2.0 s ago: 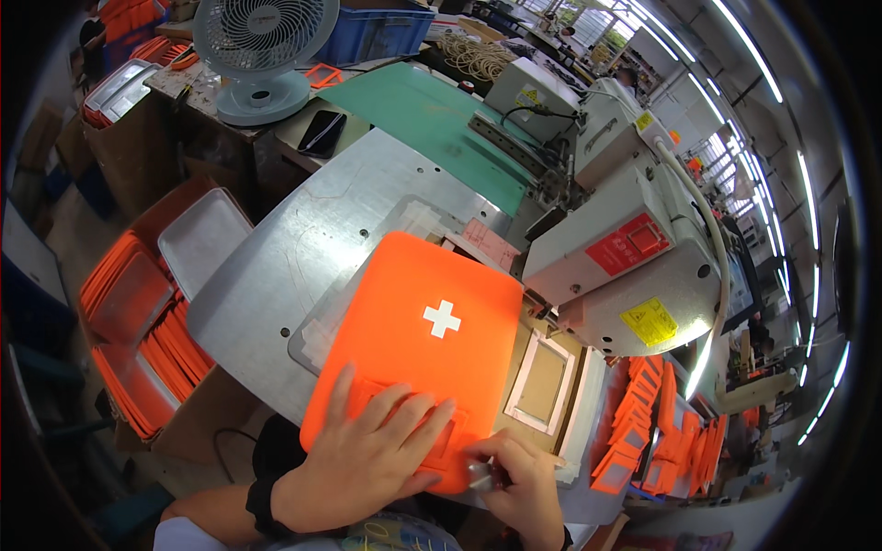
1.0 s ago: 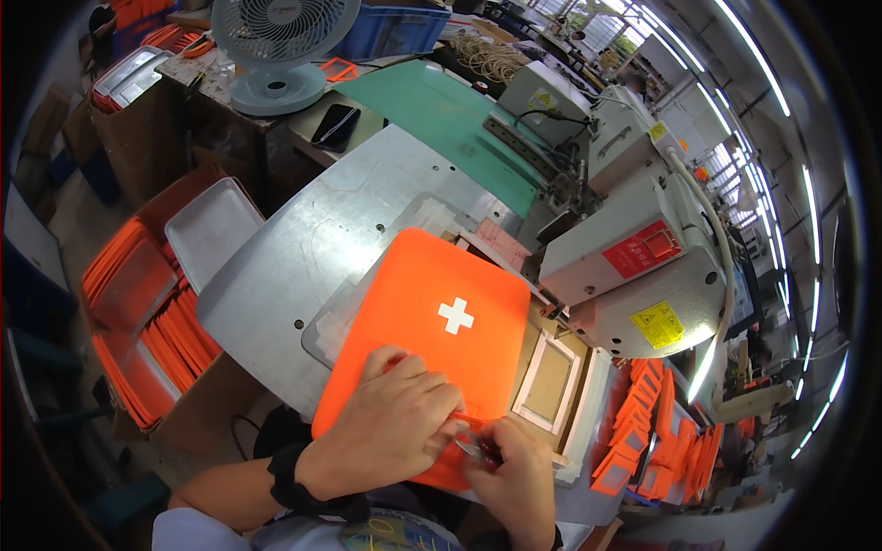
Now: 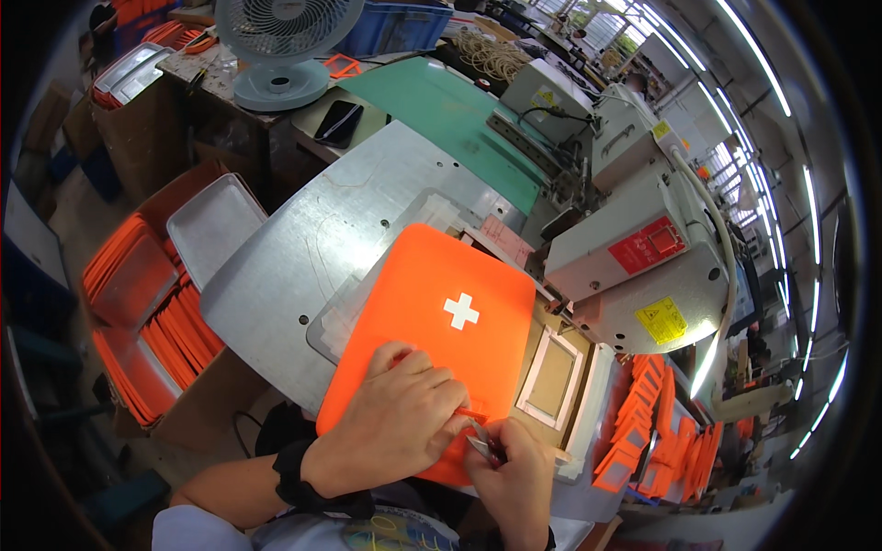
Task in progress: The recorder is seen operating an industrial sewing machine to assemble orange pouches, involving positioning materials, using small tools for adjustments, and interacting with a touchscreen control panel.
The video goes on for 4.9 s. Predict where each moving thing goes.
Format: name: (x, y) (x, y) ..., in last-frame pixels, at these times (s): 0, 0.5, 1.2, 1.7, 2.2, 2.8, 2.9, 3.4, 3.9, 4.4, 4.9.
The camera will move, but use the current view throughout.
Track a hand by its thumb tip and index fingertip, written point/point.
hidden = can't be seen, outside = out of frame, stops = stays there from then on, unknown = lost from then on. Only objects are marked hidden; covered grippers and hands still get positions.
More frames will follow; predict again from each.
red-handled thread snips: (487, 445) (503, 463) (506, 512) (488, 452) (469, 486) (500, 452) (500, 452) (494, 438) (494, 464) (480, 460) (480, 457)
left hand: (467, 421)/(449, 412) (467, 419)/(450, 411) (461, 418)/(449, 409) (466, 417)/(449, 408) (464, 421)/(448, 410) (459, 420)/(453, 408) (453, 427)/(454, 416) (437, 452)/(431, 439) (437, 459)/(429, 453) (444, 453)/(436, 449) (441, 443)/(449, 431)
right hand: (473, 444)/(486, 445) (478, 453)/(494, 453) (473, 482)/(482, 486) (465, 449)/(483, 444) (453, 473)/(470, 472) (489, 462)/(509, 444) (488, 463)/(508, 445) (482, 450)/(502, 430) (481, 480)/(500, 459) (472, 476)/(493, 456) (474, 473)/(492, 453)

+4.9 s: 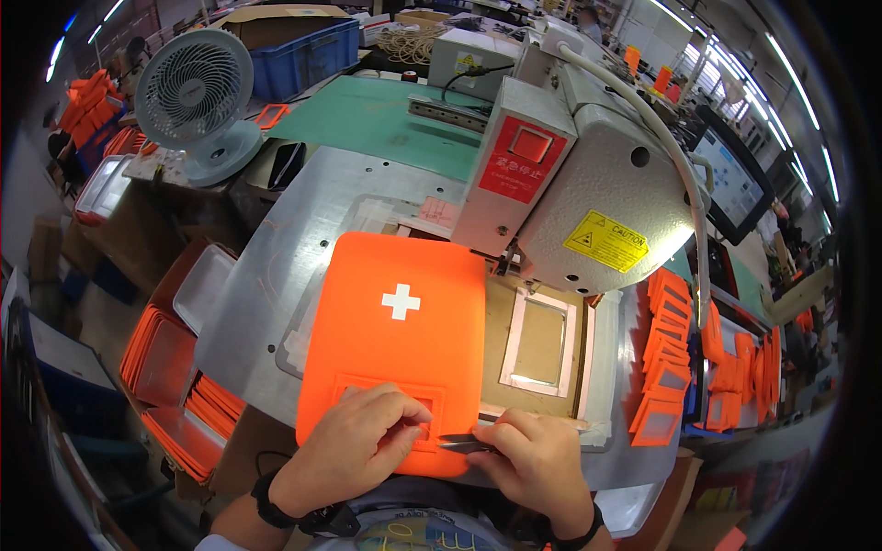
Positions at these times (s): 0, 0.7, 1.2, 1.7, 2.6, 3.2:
red-handled thread snips: (473, 444) (462, 439) (476, 442) (487, 454) (464, 450) (541, 430)
left hand: (415, 435)/(420, 422) (405, 429)/(414, 417) (415, 442)/(423, 426) (413, 443)/(423, 429) (428, 452)/(429, 446) (413, 437)/(418, 383)
right hand: (471, 461)/(482, 438) (463, 457)/(472, 432) (474, 458)/(485, 432) (467, 467)/(476, 437) (461, 464)/(482, 450) (511, 430)/(509, 411)

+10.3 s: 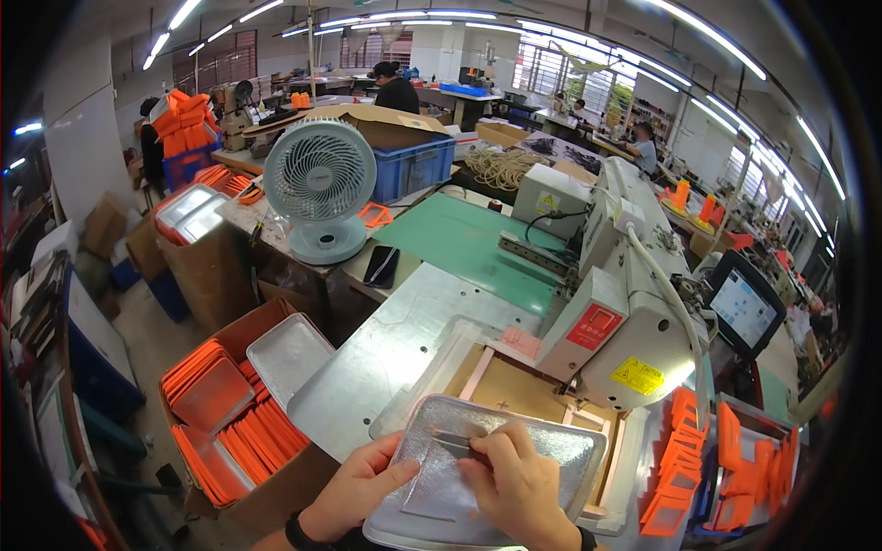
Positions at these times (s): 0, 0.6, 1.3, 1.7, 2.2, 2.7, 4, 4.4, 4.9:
orange pouch panel with white cross and silver lining: (488, 478) (491, 480) (492, 469) (481, 454) (473, 453) (290, 328) (437, 370) stops
red-handled thread snips: (466, 445) (471, 444) (506, 477) (523, 493) outside (538, 550) (609, 402) (589, 389) (609, 412)
left hand: (415, 461)/(429, 440) (421, 469)/(439, 443) (417, 469)/(431, 436) (393, 449)/(408, 422) (379, 447)/(393, 420) (226, 403)/(235, 371) (530, 466)/(537, 464) (548, 432)/(553, 433) (544, 432)/(552, 430)
right hand: (461, 467)/(476, 447) (464, 461)/(485, 444) (473, 535)/(475, 512) (510, 499)/(515, 472) outside outside/(526, 546) (589, 392)/(591, 382) (571, 382)/(573, 375) (593, 401)/(593, 402)

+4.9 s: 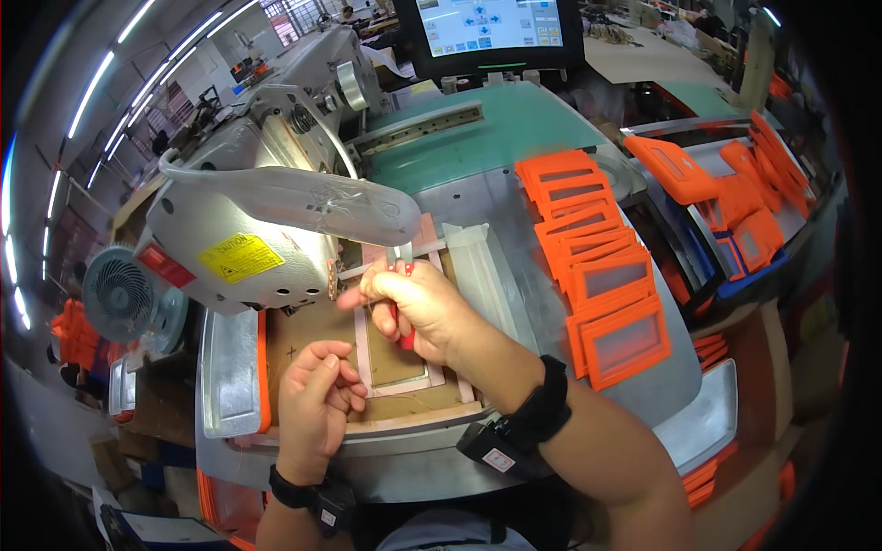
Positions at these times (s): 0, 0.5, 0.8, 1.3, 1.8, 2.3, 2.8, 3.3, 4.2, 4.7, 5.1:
red-handled thread snips: (402, 275) (417, 321) (426, 350) (443, 398) (440, 402) (436, 405) (433, 409) (431, 372) (542, 80) (544, 69) (503, 180)
left hand: (329, 357)/(343, 346) (326, 344)/(338, 331) (358, 355)/(376, 330) (422, 531)/(427, 530) (381, 462)/(405, 445) (375, 463)/(382, 454) (361, 414)/(357, 405) (360, 384)/(357, 388) (363, 323)/(362, 331) (364, 324)/(364, 333) (359, 315)/(359, 324)
right hand: (363, 282)/(361, 285) (399, 315)/(397, 311) (452, 549)/(446, 543) (405, 427)/(387, 418) outside/(440, 549) (490, 522)/(504, 478) (401, 436)/(433, 410) (423, 391)/(446, 374) (548, 88)/(537, 47) (557, 77)/(542, 35) (468, 157)/(459, 156)

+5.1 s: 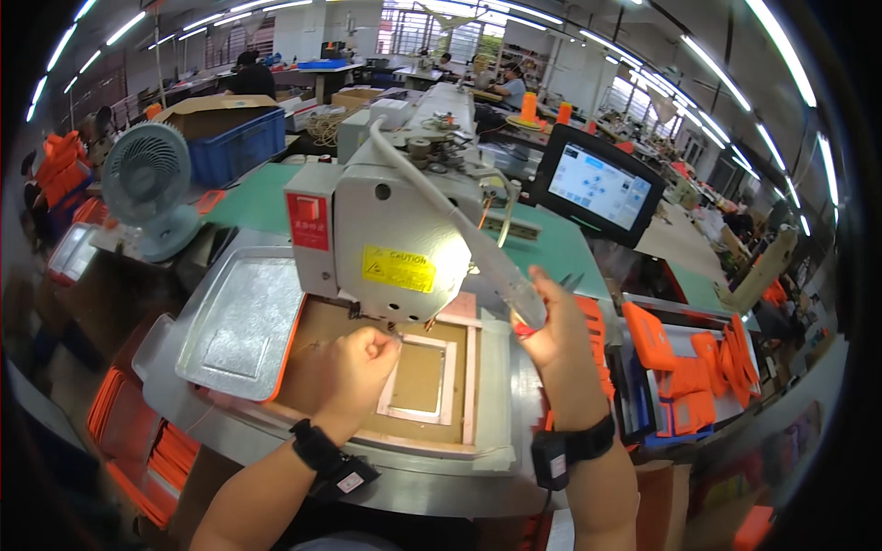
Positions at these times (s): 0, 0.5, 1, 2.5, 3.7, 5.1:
red-handled thread snips: (551, 300) (453, 322) (453, 325) (469, 336) (483, 142) (483, 142)
left hand: (395, 343)/(388, 350) (397, 336)/(388, 345) (390, 336)/(381, 347) (415, 365)/(420, 348) (427, 399)/(428, 395) (426, 396)/(420, 397)
right hand: (538, 272)/(531, 267) (422, 317)/(422, 315) (422, 317)/(422, 318) (437, 359)/(439, 363) (512, 145)/(483, 124) (519, 186)/(503, 159)

